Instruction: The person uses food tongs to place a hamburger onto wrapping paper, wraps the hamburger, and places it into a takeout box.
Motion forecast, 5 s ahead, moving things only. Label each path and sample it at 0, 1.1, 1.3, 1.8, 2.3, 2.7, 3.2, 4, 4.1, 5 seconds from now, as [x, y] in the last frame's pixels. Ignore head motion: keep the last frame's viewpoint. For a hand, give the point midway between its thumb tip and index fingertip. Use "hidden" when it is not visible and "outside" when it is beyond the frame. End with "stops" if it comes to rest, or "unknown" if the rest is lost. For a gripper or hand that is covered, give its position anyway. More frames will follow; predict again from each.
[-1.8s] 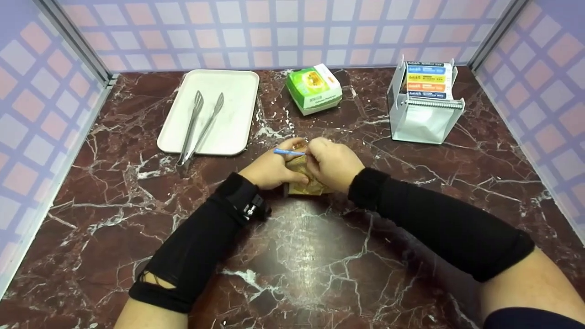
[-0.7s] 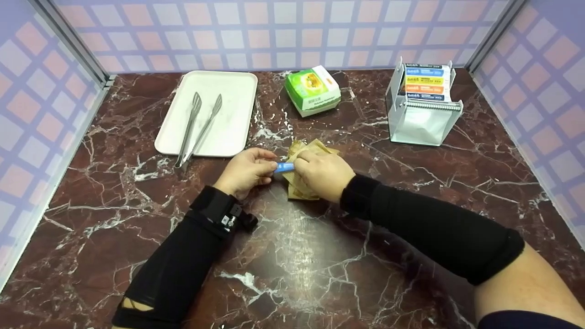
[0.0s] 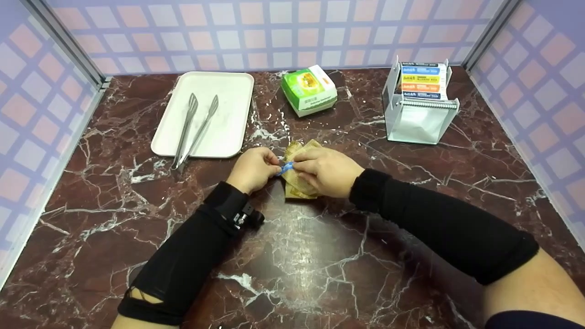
hamburger wrapped in brown paper: [306, 172] [308, 174] [307, 175] [366, 168] [388, 166] stops
blue label sticker: [287, 167] [301, 163] [299, 163] [360, 154] [385, 151] stops
green and white takeout box: [309, 90] [309, 90] [309, 90] [309, 90] [314, 89] [315, 102] [321, 127] [319, 122] [320, 121] [334, 194]
left hand: [276, 165] [296, 166] [293, 167] [301, 110] [314, 92] [316, 105] [318, 129] [309, 109] [310, 109] [328, 190]
right hand: [292, 169] [298, 171] [296, 169] [351, 163] [379, 160] stops

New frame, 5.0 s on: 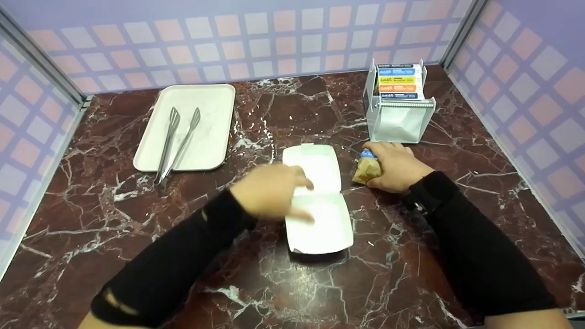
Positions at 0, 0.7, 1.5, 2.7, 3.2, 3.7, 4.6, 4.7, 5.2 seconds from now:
hamburger wrapped in brown paper: [370, 166] [345, 143] [291, 154] [296, 164] [298, 166] [294, 166] [294, 166] [294, 166] hidden
blue label sticker: [367, 154] [343, 127] [288, 139] [288, 152] [291, 156] [292, 156] hidden hidden hidden
green and white takeout box: [316, 199] [311, 166] [295, 149] [296, 148] [295, 148] [296, 146] [292, 150] stops
left hand: [311, 196] [290, 208] [278, 187] [282, 161] [292, 163] [293, 163] [274, 166] [270, 162] [278, 148]
right hand: [362, 162] [332, 140] [282, 149] [289, 121] [291, 142] [311, 107] [303, 148] [302, 151] [297, 145]

